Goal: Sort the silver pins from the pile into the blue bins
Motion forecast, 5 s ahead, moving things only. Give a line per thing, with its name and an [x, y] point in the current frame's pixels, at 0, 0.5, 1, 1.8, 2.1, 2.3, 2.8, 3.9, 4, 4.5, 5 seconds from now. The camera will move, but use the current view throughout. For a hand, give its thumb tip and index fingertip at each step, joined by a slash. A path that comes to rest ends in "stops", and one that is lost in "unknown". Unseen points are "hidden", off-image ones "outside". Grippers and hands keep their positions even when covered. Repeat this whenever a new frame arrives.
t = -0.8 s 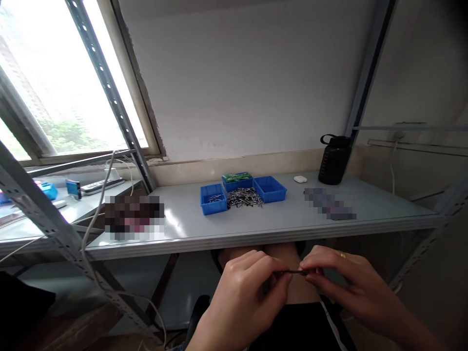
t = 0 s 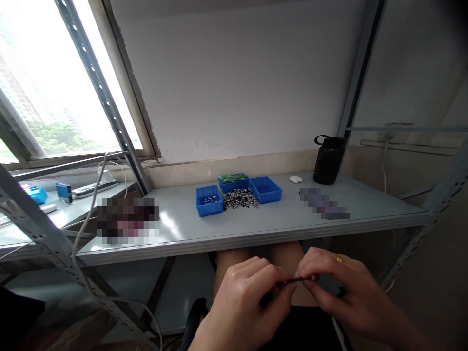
black screw: [299, 279] [297, 284] [297, 284] [289, 274] [287, 277] [288, 275] [289, 276] [291, 284] [291, 286] [297, 288] [305, 290]
left hand: [287, 285]/[292, 292] [286, 287]/[292, 293] [287, 288]/[294, 294] [287, 284]/[288, 291] [284, 281]/[280, 296] [286, 285]/[283, 299] [286, 284]/[288, 292] [291, 279]/[295, 289] [290, 279]/[295, 286] [289, 281]/[293, 293] [304, 308]/[305, 316]
right hand: [307, 281]/[303, 285] [308, 296]/[313, 304] [308, 290]/[307, 293] [302, 291]/[292, 277] [300, 287]/[284, 274] [300, 282]/[284, 272] [300, 284]/[286, 273] [300, 292]/[287, 276] [299, 294]/[286, 277] [307, 293]/[295, 275] [320, 285]/[313, 292]

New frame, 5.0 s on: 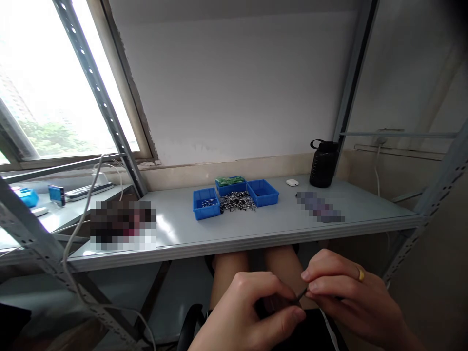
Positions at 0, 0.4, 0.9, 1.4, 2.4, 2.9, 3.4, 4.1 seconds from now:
black screw: [301, 294] [296, 290] [293, 285] [293, 292] [294, 288] [301, 286] [299, 288] [297, 293]
left hand: [300, 313]/[302, 322] [298, 308]/[300, 315] [297, 307]/[292, 318] [305, 309]/[304, 319] [295, 295]/[296, 306] [288, 291]/[293, 291] [301, 309]/[294, 277] [299, 311]/[293, 274]
right hand: [316, 289]/[309, 296] [307, 290]/[299, 289] [304, 297]/[296, 282] [297, 304]/[287, 282] [300, 299]/[285, 281] [302, 303]/[291, 275] [305, 305]/[290, 273] [306, 304]/[287, 275]

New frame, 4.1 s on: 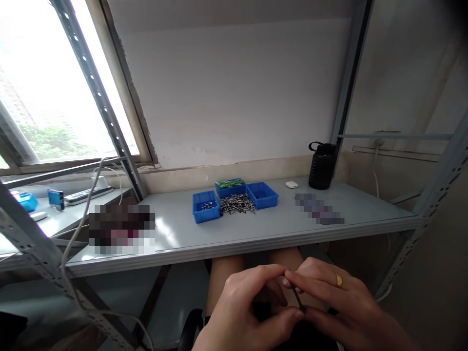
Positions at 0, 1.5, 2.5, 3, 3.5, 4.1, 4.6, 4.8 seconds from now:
black screw: [297, 296] [292, 287] [285, 286] [291, 287] [292, 286] [289, 289] [297, 284] [290, 285]
left hand: [299, 315]/[293, 277] [289, 312]/[290, 272] [287, 306]/[287, 274] [296, 313]/[295, 277] [290, 307]/[295, 276] [287, 302]/[292, 294] [285, 298]/[291, 301] [283, 293]/[288, 297]
right hand: [306, 307]/[286, 278] [314, 324]/[288, 303] [312, 319]/[293, 303] [313, 326]/[292, 306] [315, 306]/[289, 303] [317, 306]/[288, 303] [310, 281]/[295, 275] [306, 288]/[291, 284]

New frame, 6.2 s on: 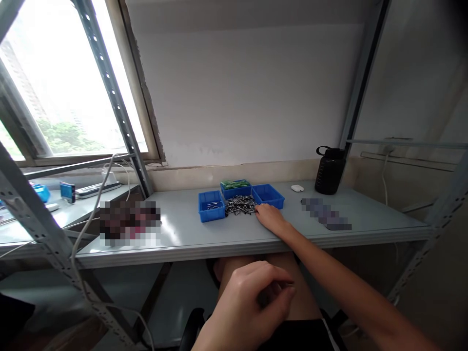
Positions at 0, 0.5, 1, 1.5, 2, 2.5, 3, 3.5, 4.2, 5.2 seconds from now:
silver rivet pin: hidden hidden hidden hidden hidden [290, 276] [301, 282] [305, 278] [292, 288] [294, 296]
left hand: [288, 291]/[296, 294] [300, 295]/[309, 295] [301, 307]/[313, 306] [289, 292]/[299, 295] [282, 277]/[291, 281] [280, 282]/[288, 284] [286, 286]/[293, 287] [285, 287]/[290, 290] [288, 289]/[297, 288] [288, 307]/[290, 308]
right hand: [256, 217]/[257, 212] [261, 221]/[263, 215] [261, 219]/[264, 215] [260, 217]/[262, 215] [291, 277]/[289, 280] [303, 278]/[303, 283] [318, 291]/[310, 290] [327, 282]/[318, 281] [308, 297]/[299, 296] [316, 304]/[295, 296]

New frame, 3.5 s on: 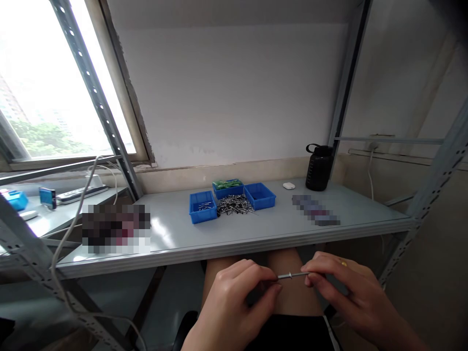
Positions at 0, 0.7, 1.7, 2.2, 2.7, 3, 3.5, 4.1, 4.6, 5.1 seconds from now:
silver rivet pin: [292, 276] [279, 287] [281, 295] [283, 286] [272, 261] [265, 247] [263, 246] [258, 242] [264, 246] [267, 252]
left hand: [273, 286]/[277, 289] [274, 289]/[283, 288] [276, 306]/[278, 307] [279, 295]/[282, 294] [265, 265]/[273, 266] [260, 251]/[266, 252] [263, 248]/[267, 250] [253, 243]/[257, 242] [264, 255]/[271, 252] [266, 257]/[271, 258]
right hand: [313, 279]/[304, 278] [295, 295]/[286, 295] [302, 302]/[281, 296] [293, 290]/[283, 292] [281, 265]/[272, 265] [272, 249]/[266, 250] [272, 251]/[265, 251] [275, 256]/[268, 254] [274, 257]/[264, 250] [275, 253]/[268, 254]

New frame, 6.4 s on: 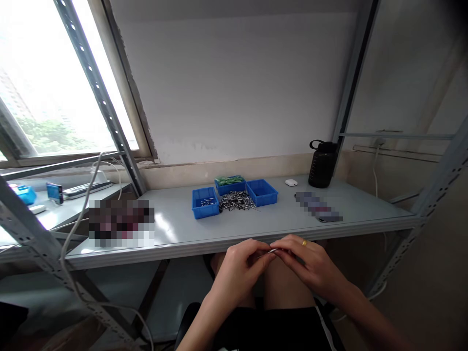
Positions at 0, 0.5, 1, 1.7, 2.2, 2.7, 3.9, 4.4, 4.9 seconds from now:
silver rivet pin: [273, 251] [271, 247] [273, 244] [274, 250] [273, 246] [274, 247] [277, 252] [265, 243] [262, 243]
left hand: [273, 254]/[276, 257] [267, 251]/[271, 254] [260, 248]/[263, 252] [267, 255]/[270, 260] [261, 251]/[263, 257] [261, 252]/[265, 259] [275, 259]/[276, 262] [263, 253]/[264, 259] [255, 246]/[261, 247]
right hand: [280, 253]/[269, 251] [283, 249]/[274, 249] [285, 247]/[278, 245] [284, 254]/[275, 252] [288, 249]/[279, 248] [289, 247]/[280, 246] [279, 261]/[273, 264] [281, 259]/[271, 251] [270, 246]/[260, 245]

